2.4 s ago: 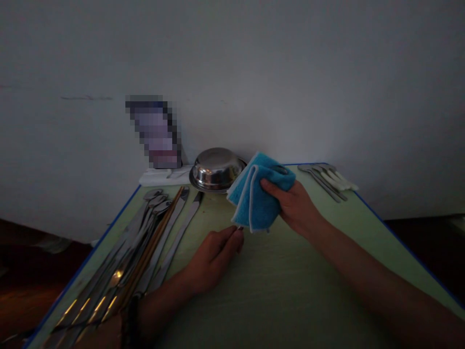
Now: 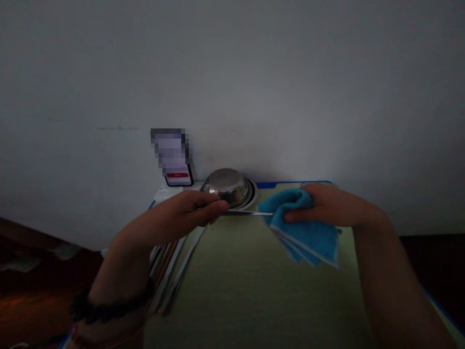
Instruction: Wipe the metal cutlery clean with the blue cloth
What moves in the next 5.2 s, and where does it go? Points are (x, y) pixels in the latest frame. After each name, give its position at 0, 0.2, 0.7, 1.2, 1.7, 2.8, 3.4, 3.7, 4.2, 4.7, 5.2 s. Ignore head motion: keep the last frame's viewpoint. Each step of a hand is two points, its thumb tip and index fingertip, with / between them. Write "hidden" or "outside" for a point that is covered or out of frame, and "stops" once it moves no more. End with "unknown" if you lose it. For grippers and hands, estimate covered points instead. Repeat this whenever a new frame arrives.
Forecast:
blue cloth: (300, 228) (296, 199) (297, 255) (289, 245) (292, 227) (294, 231) (295, 231) (297, 232) (281, 191) (293, 253) (287, 252)
long metal spoon: (252, 213) (253, 205) (244, 231) (243, 225) (248, 218) (249, 217) (250, 219) (250, 218) (246, 200) (248, 228) (249, 232)
left hand: (227, 209)/(219, 225) (229, 217)/(222, 233) (220, 223)/(206, 239) (219, 224)/(208, 238) (228, 225)/(216, 238) (230, 221)/(219, 233) (231, 223)/(217, 235) (229, 220)/(216, 233) (231, 209)/(220, 224) (232, 229)/(216, 241) (248, 229)/(234, 246)
right hand: (289, 221)/(282, 216) (291, 192)/(286, 186) (282, 246)/(273, 239) (271, 240)/(264, 234) (279, 223)/(271, 213) (279, 224)/(272, 214) (282, 225)/(276, 217) (282, 223)/(276, 213) (280, 181)/(272, 172) (278, 244)/(275, 241) (266, 246)/(265, 246)

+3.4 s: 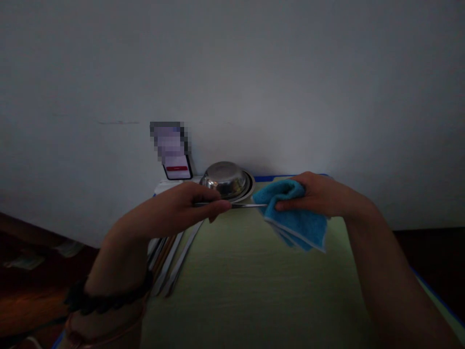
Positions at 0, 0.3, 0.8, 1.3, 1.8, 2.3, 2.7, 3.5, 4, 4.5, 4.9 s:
blue cloth: (291, 216) (293, 217) (278, 179) (288, 236) (283, 235) (289, 195) (294, 159) (255, 181) (265, 179) (267, 174) (282, 201)
long metal spoon: (247, 206) (247, 205) (243, 187) (245, 214) (246, 217) (246, 198) (256, 191) (233, 194) (244, 197) (240, 196) (239, 190)
left hand: (229, 209)/(215, 221) (227, 206)/(214, 219) (228, 195)/(218, 211) (230, 214)/(215, 226) (244, 213)/(232, 231) (227, 205)/(218, 222) (248, 196)/(237, 218) (240, 199)/(226, 218) (242, 203)/(229, 221) (238, 208)/(226, 224) (203, 194)/(208, 187)
right hand: (278, 210)/(272, 204) (278, 208)/(272, 201) (276, 169)/(269, 162) (273, 227)/(271, 227) (262, 229)/(261, 232) (281, 184)/(281, 181) (309, 146)/(301, 145) (266, 169)/(265, 165) (275, 171)/(271, 172) (277, 164)/(274, 161) (281, 193)/(277, 192)

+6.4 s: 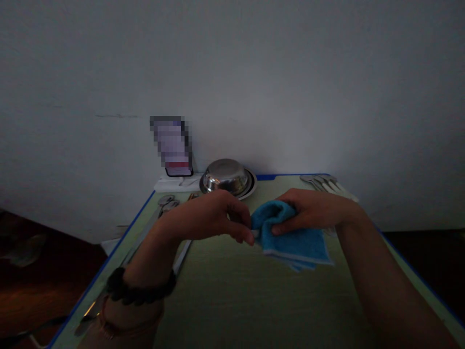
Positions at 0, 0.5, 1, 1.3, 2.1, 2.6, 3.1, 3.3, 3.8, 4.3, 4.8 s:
blue cloth: (288, 238) (272, 227) (296, 214) (290, 210) (281, 229) (273, 188) (271, 208) (273, 212) (267, 206) (261, 247) (263, 250)
long metal spoon: (256, 234) (253, 216) (250, 201) (246, 201) (239, 212) (235, 192) (230, 200) (231, 200) (226, 198) (221, 185) (265, 191)
left hand: (254, 240)/(250, 239) (249, 219)/(238, 233) (205, 199)/(203, 209) (228, 202)/(225, 214) (222, 209)/(221, 218) (223, 202)/(221, 214) (220, 203)/(212, 218) (222, 205)/(214, 220) (216, 201)/(209, 216) (202, 195)/(196, 210) (252, 201)/(237, 219)
right hand: (276, 236)/(270, 230) (260, 224)/(253, 216) (285, 208)/(279, 203) (277, 203)/(278, 200) (267, 223)/(266, 223) (268, 176)/(272, 178) (262, 192)/(271, 200) (261, 202)/(261, 200) (262, 190)/(261, 194) (258, 225)/(255, 231) (262, 196)/(250, 192)

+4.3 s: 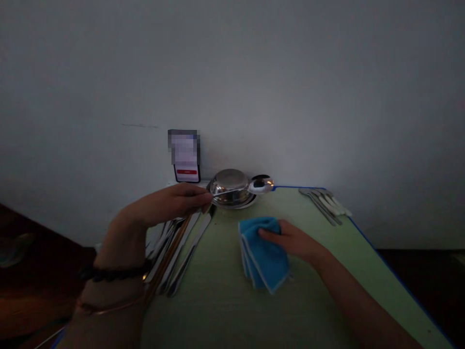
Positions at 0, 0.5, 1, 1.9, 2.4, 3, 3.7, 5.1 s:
long metal spoon: (230, 192) (269, 199) (307, 224) (309, 209) (311, 208) (322, 204) (321, 205) (320, 209)
left hand: (214, 200)/(206, 213) (257, 208)/(243, 224) (276, 221)/(271, 227) (278, 229)/(275, 233) (278, 229)/(276, 233) (278, 229)/(275, 233) (278, 229)/(275, 232) (241, 218)/(232, 227)
right hand: (261, 231)/(258, 237) (267, 204)/(255, 200) (302, 214)/(304, 223) (314, 216)/(311, 210) (319, 214)/(314, 212) (331, 208)/(328, 204) (326, 208)/(326, 208) (258, 250)/(257, 233)

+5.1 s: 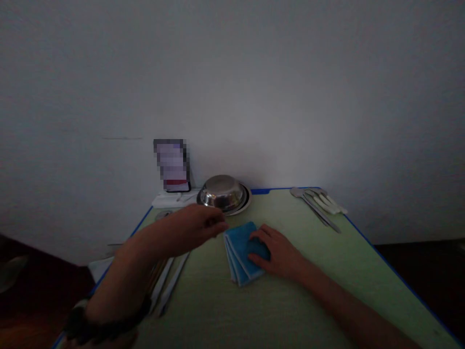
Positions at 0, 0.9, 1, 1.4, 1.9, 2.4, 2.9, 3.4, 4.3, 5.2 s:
blue cloth: (245, 252) (245, 252) (245, 252) (245, 252) (245, 252) (276, 224) (282, 219) (278, 221) (270, 224) (258, 224)
shorter metal spoon: hidden hidden hidden hidden (146, 224) (248, 251) (247, 248) (253, 249) (263, 244) (254, 242)
right hand: (251, 257)/(250, 240) (251, 241)/(248, 235) (251, 241)/(248, 234) (252, 240)/(248, 235) (252, 241)/(249, 234) (280, 228)/(279, 227) (302, 211)/(298, 209) unknown

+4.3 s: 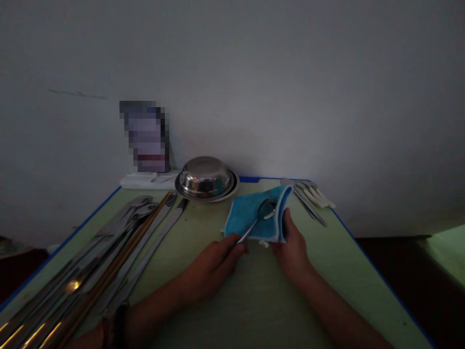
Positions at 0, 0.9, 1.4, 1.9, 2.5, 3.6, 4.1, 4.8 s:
blue cloth: (256, 214) (242, 213) (247, 214) (244, 216) (250, 215) stops
shorter metal spoon: (246, 236) (236, 234) hidden hidden (235, 235) hidden hidden (229, 238)
left hand: (246, 248)/(245, 259) (240, 236)/(239, 252) (240, 237)/(238, 253) (238, 234)/(237, 251) (240, 237)/(239, 253) (236, 235)/(234, 251) (238, 238)/(235, 252) (237, 241)/(234, 257)
right hand: (277, 214)/(269, 209) (255, 205)/(252, 207) (251, 211)/(250, 205) (253, 216)/(249, 209) (254, 209)/(252, 204) (252, 206)/(250, 204) (250, 210)/(250, 204) (250, 210)/(250, 202)

